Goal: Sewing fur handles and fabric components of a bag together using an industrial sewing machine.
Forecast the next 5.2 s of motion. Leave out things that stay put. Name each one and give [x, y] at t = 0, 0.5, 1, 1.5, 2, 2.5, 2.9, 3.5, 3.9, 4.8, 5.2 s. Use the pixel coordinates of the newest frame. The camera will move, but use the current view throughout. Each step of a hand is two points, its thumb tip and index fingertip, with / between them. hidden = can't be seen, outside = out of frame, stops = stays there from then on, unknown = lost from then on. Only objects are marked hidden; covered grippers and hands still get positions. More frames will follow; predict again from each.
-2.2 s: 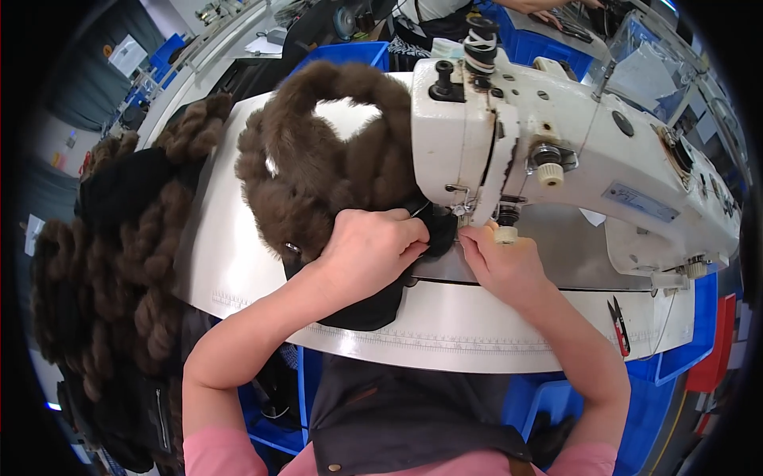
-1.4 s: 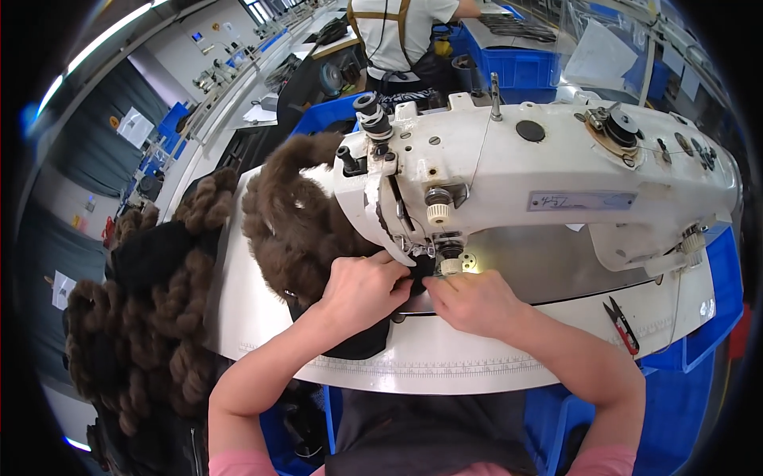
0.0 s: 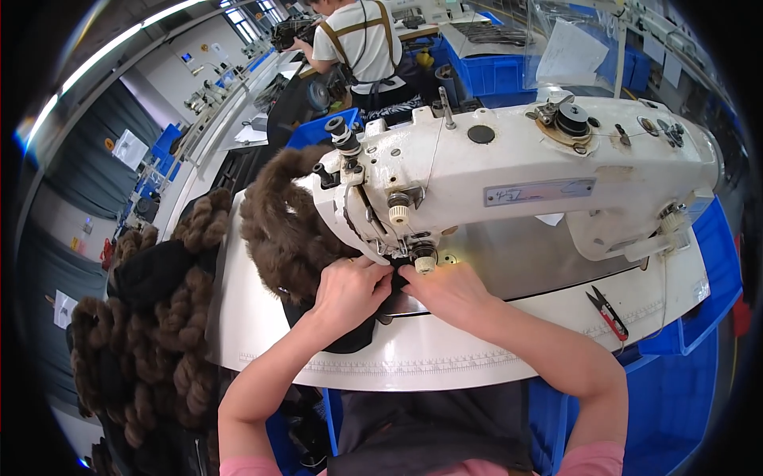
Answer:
brown fur bag with handles and black lining: [305, 245] [319, 240] [327, 246] [340, 239] [348, 220] [347, 230] [373, 245] [348, 245] [343, 242] [337, 233] [338, 231]
left hand: [384, 280]/[387, 274] [378, 321]/[383, 314] [345, 348]/[352, 337] [379, 303]/[383, 317] [397, 284]/[400, 281] [383, 280]/[399, 283] [410, 345]/[433, 323] [369, 323]/[368, 312] [377, 317]/[363, 307] [366, 291]/[359, 284] [365, 282]/[361, 275]
right hand: [408, 288]/[412, 275] [407, 293]/[396, 277] [386, 296]/[383, 282] [399, 297]/[401, 294] [420, 313]/[409, 294] [428, 321]/[409, 314] [439, 315]/[436, 293] [423, 308]/[412, 262] [422, 305]/[408, 261] [418, 315]/[396, 260] [414, 323]/[389, 267]

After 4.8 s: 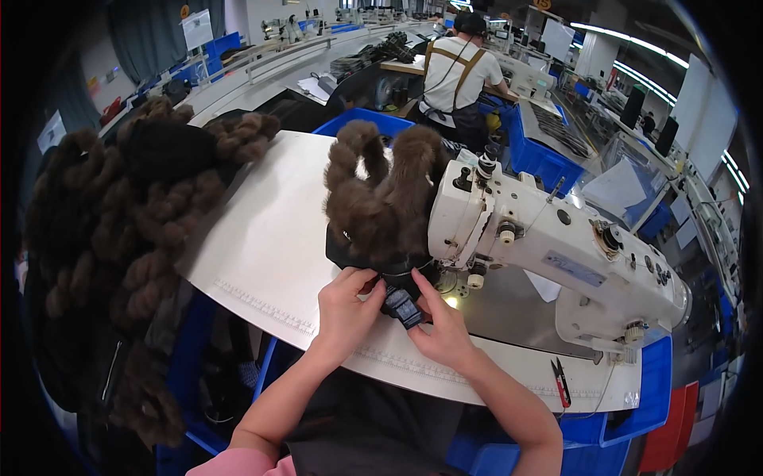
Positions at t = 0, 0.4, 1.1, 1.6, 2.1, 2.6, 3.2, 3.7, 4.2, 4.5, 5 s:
brown fur bag with handles and black lining: [381, 220] [383, 218] [368, 234] [362, 228] [370, 219] [359, 218] [363, 217] stops
left hand: [383, 282]/[377, 273] [384, 274]/[380, 266] [334, 273]/[364, 260] [342, 262]/[374, 266] [387, 320]/[403, 311] [365, 311]/[374, 305] [373, 312]/[391, 304] [383, 311]/[396, 295] [375, 313]/[388, 305] [370, 306]/[385, 301] [385, 313]/[395, 306]
right hand: [409, 323]/[420, 269] [404, 329]/[413, 271] [425, 319]/[430, 310] [413, 313]/[414, 301] [403, 341]/[396, 321] [418, 326]/[410, 311] [409, 333]/[405, 313] [418, 315]/[416, 298] [405, 307]/[408, 299] [435, 325]/[440, 316] [424, 305]/[418, 287]

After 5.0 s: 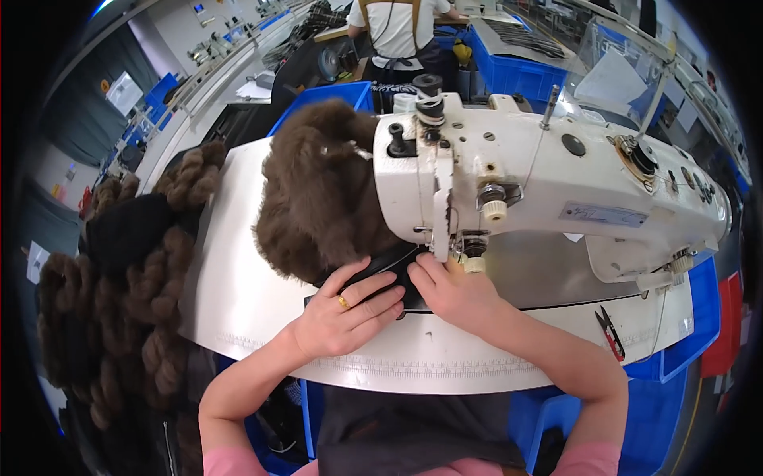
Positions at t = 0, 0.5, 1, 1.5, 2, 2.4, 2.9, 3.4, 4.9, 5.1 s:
brown fur bag with handles and black lining: [331, 212] [338, 219] [331, 216] [335, 218] [340, 216] [338, 224] [338, 228] [309, 229] [297, 204] [298, 205]
left hand: [388, 313]/[396, 304] [400, 325]/[413, 309] [393, 321]/[403, 301] [395, 321]/[405, 302] [398, 323]/[407, 305] [442, 318]/[453, 277] [397, 326]/[403, 303] [411, 303]/[418, 279] [402, 293]/[397, 282] [400, 296]/[398, 283]
right hand: [434, 283]/[420, 266] [429, 289]/[419, 274] [412, 281]/[412, 273] [417, 280]/[416, 276] [424, 282]/[422, 273] [433, 304]/[429, 292] [466, 287]/[475, 282] [439, 299]/[443, 293] [437, 318]/[432, 305] [435, 319]/[426, 303]

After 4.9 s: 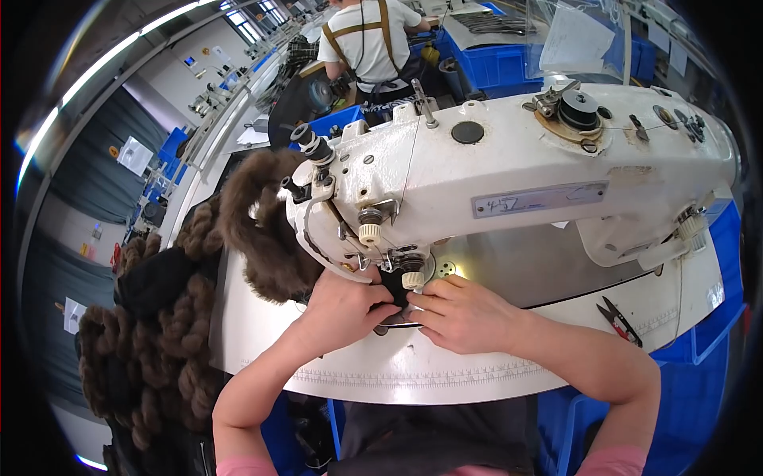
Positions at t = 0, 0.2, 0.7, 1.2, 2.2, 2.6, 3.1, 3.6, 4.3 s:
brown fur bag with handles and black lining: [284, 244] [285, 244] [284, 244] [292, 243] [312, 238] [321, 252] [320, 255] [321, 250] [299, 244]
left hand: [393, 309]/[387, 300] [390, 313]/[387, 301] [390, 318]/[372, 308] [386, 300]/[387, 291] [398, 304]/[404, 292] [410, 327]/[413, 307] [417, 329]/[418, 306] [413, 324]/[418, 295] [383, 293]/[380, 288]
right hand: [431, 330]/[423, 318] [430, 330]/[417, 316] [429, 332]/[415, 316] [431, 332]/[413, 315] [414, 331]/[397, 310] [445, 303]/[452, 299] [463, 308]/[467, 306] [463, 306]/[467, 308] [440, 291]/[438, 285]

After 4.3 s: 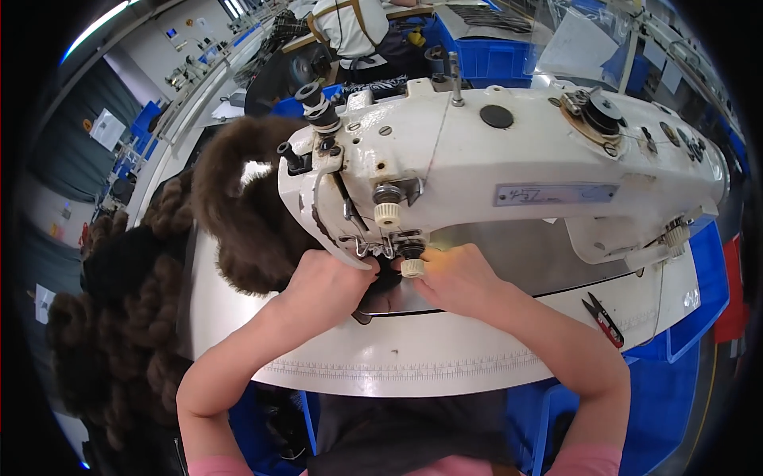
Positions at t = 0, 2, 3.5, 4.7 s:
brown fur bag with handles and black lining: [274, 224] [256, 232] [292, 260] [250, 260]
left hand: [364, 280]/[361, 274] [369, 280]/[365, 278] [413, 326]/[413, 301] [336, 344]/[336, 338]
right hand: [422, 278]/[420, 272] [403, 313]/[387, 293] [437, 294]/[442, 290] [405, 279]/[413, 275]

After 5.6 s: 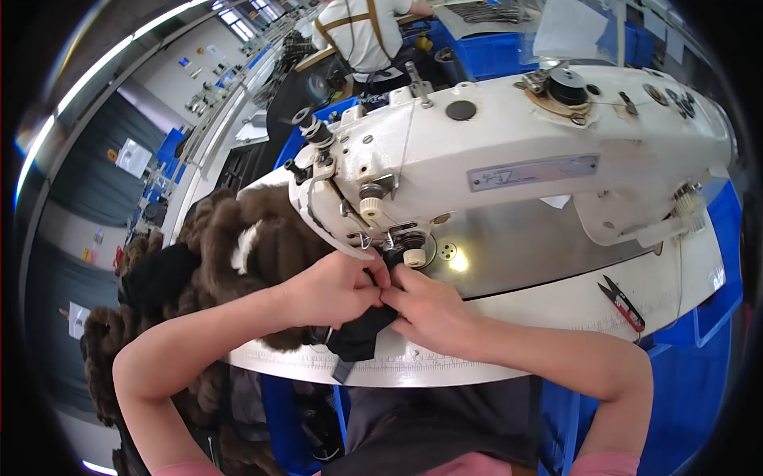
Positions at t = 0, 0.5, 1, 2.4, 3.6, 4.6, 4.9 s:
brown fur bag with handles and black lining: [280, 262] [308, 322] [303, 327] [296, 285] [317, 289] [316, 273] [312, 271]
left hand: [379, 297]/[382, 292] [375, 304]/[378, 297] [387, 312]/[374, 302] [403, 300]/[401, 300] [427, 320]/[418, 294] [425, 298]/[417, 273] [425, 291]/[418, 269]
right hand: [393, 320]/[385, 302] [408, 337]/[407, 323] [403, 367]/[395, 330] [412, 335]/[413, 310] [448, 286]/[435, 274] [459, 282]/[461, 282] [452, 280]/[460, 279]

